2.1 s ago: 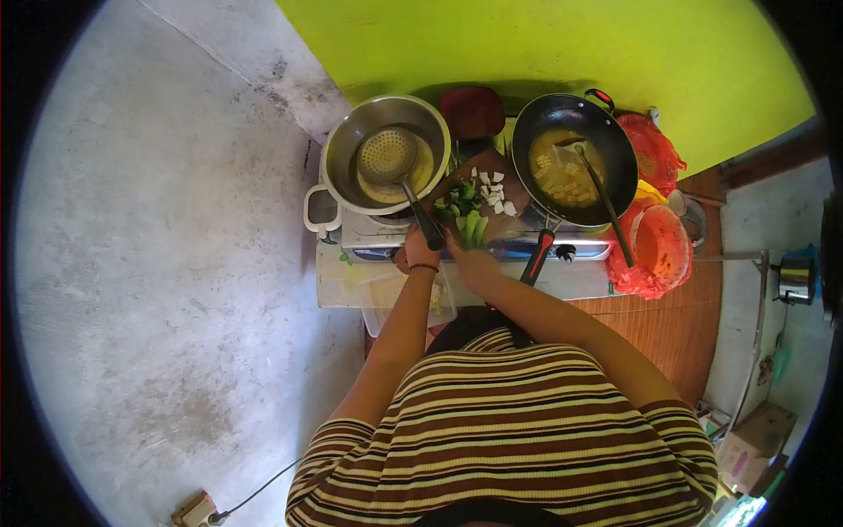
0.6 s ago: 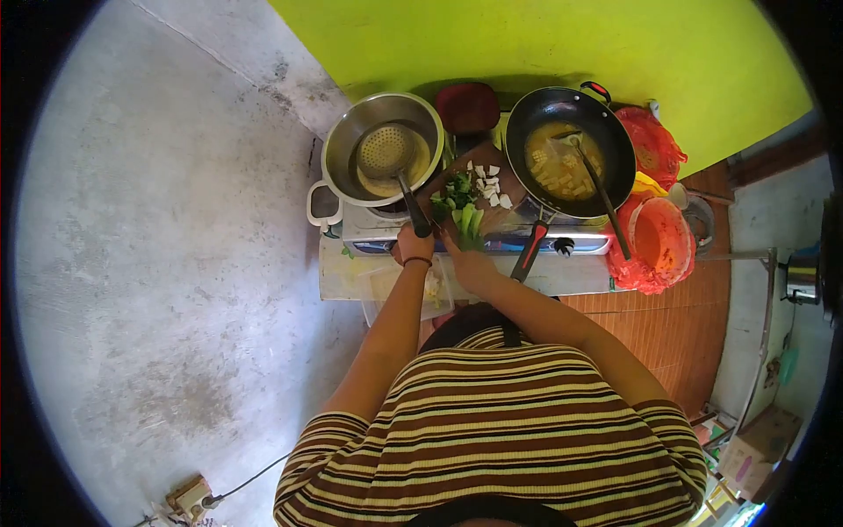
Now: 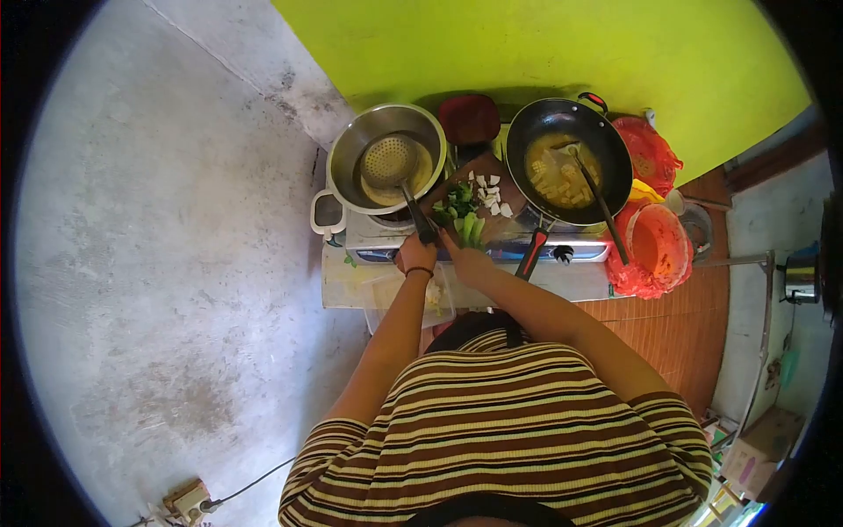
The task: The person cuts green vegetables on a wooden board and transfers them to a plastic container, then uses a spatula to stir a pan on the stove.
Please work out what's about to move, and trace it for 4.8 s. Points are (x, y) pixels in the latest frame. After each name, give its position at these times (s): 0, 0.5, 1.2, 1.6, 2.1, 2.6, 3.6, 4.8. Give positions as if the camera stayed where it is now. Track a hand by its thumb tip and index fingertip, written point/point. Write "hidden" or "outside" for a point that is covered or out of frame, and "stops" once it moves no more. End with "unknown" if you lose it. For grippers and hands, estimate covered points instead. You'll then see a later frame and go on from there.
kitchen knife with wooden handle: (443, 237) (476, 225) (467, 242) (456, 246) (468, 247) (485, 233) (444, 241) (444, 242)
green vegetable stalks: (469, 229) (461, 227) (450, 228) (444, 234) (443, 233) (453, 220) (431, 239) (432, 238)
left hand: (430, 236)/(427, 237) (465, 235)/(452, 228) (446, 233)/(439, 228) (435, 234)/(429, 233) (434, 241)/(425, 236) (451, 228)/(446, 219) (429, 245)/(424, 242) (429, 233)/(424, 234)
right hand: (463, 264)/(446, 228) (479, 252)/(483, 210) (474, 268)/(471, 226) (480, 279)/(465, 242) (484, 269)/(470, 229) (498, 258)/(485, 220) (465, 260)/(463, 244) (460, 255)/(461, 247)

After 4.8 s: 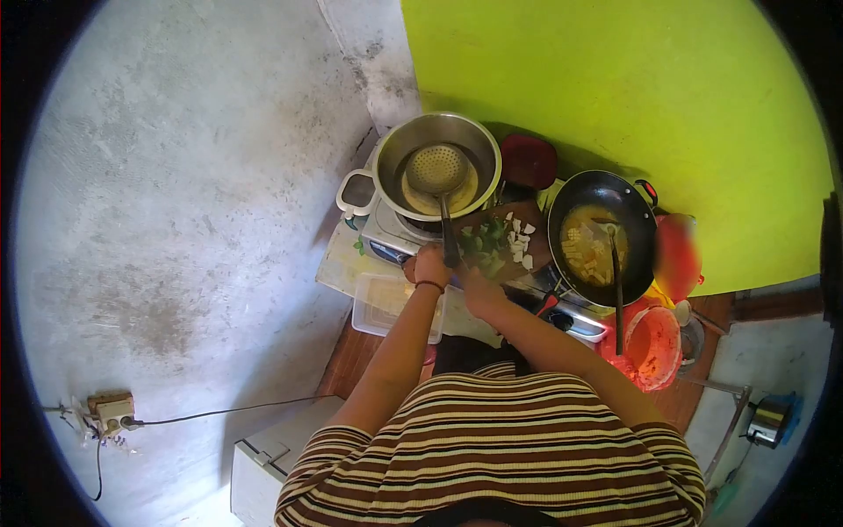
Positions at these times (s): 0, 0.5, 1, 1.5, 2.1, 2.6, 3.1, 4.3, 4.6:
green vegetable stalks: (449, 260) (448, 260) (447, 261) (445, 259) (438, 245) (444, 250) (443, 264) stops
left hand: (449, 254)/(443, 252) (450, 255)/(446, 252) (448, 257)/(444, 252) (441, 262)/(440, 257) (439, 250)/(431, 240) (449, 256)/(439, 242) (448, 269)/(438, 259) stops

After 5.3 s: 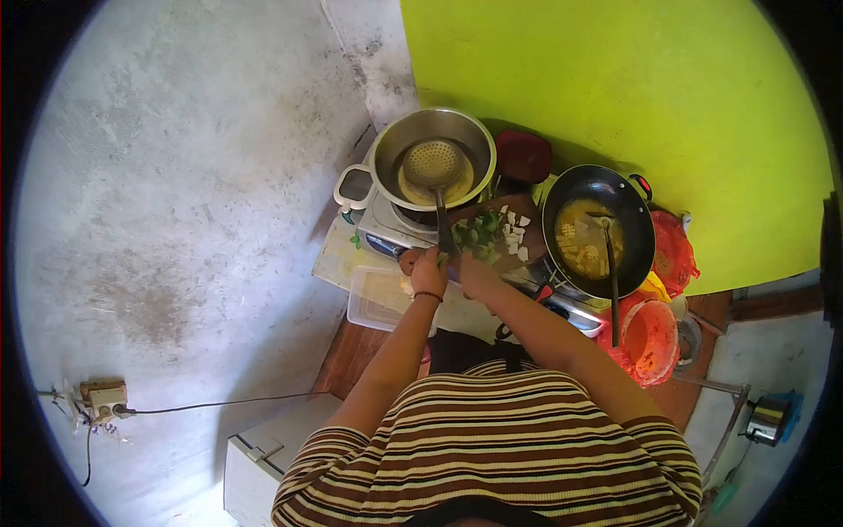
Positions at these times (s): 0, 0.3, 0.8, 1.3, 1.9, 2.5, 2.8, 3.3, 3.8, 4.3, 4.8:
kitchen knife with wooden handle: (456, 256) (474, 255) (460, 261) (457, 259) (464, 247) (461, 260) (458, 257) (463, 253) (461, 258) (483, 245) (493, 244)
green vegetable stalks: (441, 257) (445, 248) (438, 256) (444, 259) (435, 254) (443, 256) (442, 258) (440, 253) (437, 254) (461, 260) (455, 259)
left hand: (444, 264)/(438, 254) (450, 248)/(441, 243) (443, 260)/(435, 249) (444, 258)/(438, 253) (442, 256)/(435, 253) (446, 256)/(439, 251) (445, 263)/(441, 256) (445, 251)/(437, 247) (443, 253)/(435, 245) (476, 276)/(469, 263) (458, 263)/(454, 255)
right hand: (464, 270)/(468, 262) (481, 276)/(485, 268) (470, 276)/(474, 270) (467, 272)/(472, 266) (476, 263)/(478, 256) (475, 280)/(479, 275) (470, 274)/(474, 269) (480, 278)/(480, 268) (477, 277)/(478, 269) (484, 262)/(494, 251) (493, 265)/(501, 258)

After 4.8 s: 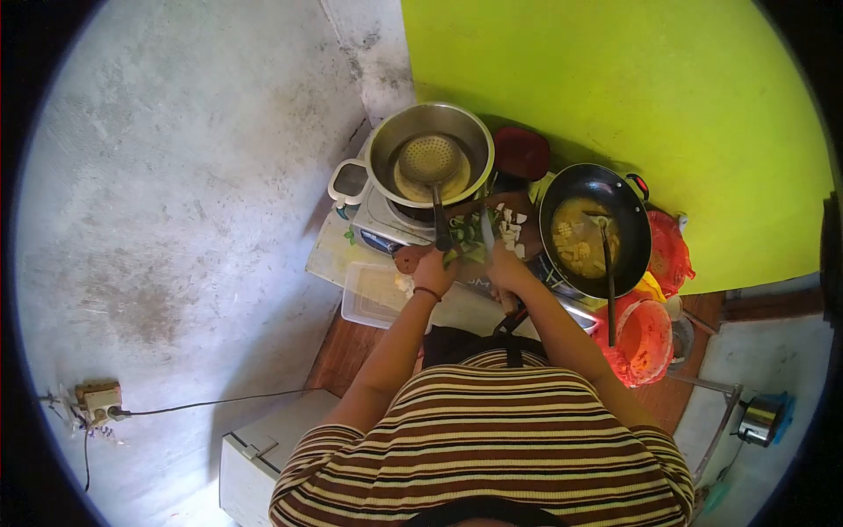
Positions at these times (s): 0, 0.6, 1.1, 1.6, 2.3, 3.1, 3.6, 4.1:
kitchen knife with wooden handle: (490, 242) (457, 253) stops
green vegetable stalks: (450, 257) (435, 264) (429, 258) (439, 253) stops
left hand: (454, 261)/(450, 253) (439, 263)/(433, 262) (432, 254)/(427, 250) (443, 256)/(436, 248) (439, 260)/(436, 250) (432, 262)/(425, 255) (443, 255)/(436, 247) (445, 259)/(439, 248)
right hand: (490, 263)/(498, 257) (469, 267)/(471, 253) (476, 273)/(477, 263) (472, 275)/(474, 268) (465, 269)/(468, 261) (472, 271)/(473, 262) (471, 271)/(474, 268) (462, 267)/(465, 259)

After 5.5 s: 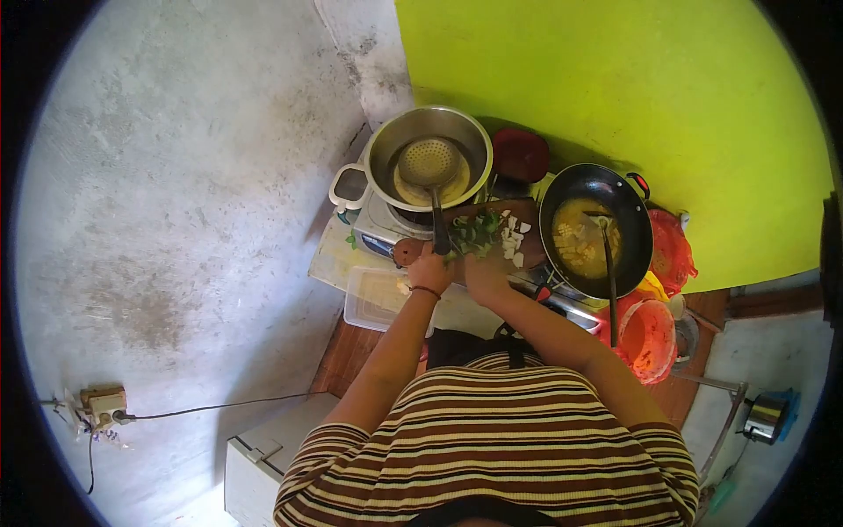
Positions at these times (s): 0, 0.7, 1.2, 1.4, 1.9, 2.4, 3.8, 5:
kitchen knife with wooden handle: (461, 256) (456, 256) (460, 248) (458, 254) (455, 255) (458, 258) (454, 254) (478, 244)

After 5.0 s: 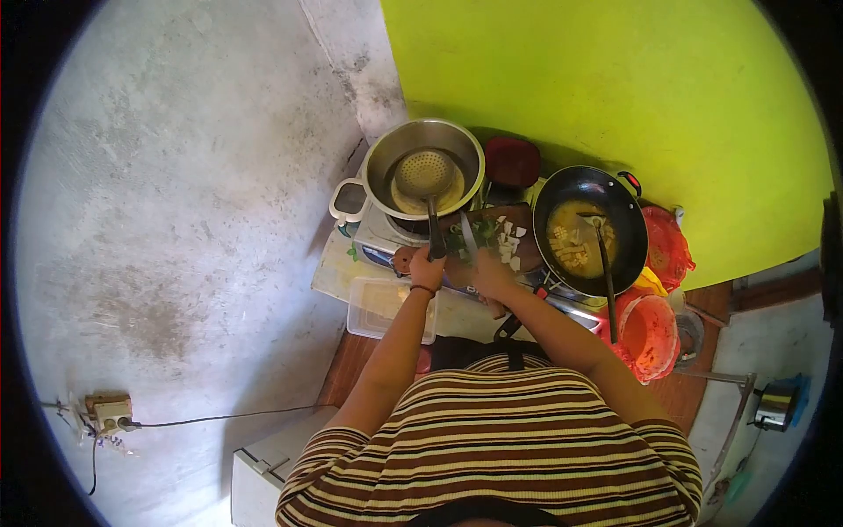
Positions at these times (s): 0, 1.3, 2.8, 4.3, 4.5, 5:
kitchen knife with wooden handle: (474, 249) (451, 263) stops
right hand: (476, 269)/(483, 262) (461, 279)/(465, 276) (468, 279)/(471, 274) (464, 276)/(466, 274) (461, 274)/(466, 269) (470, 280)/(471, 270)

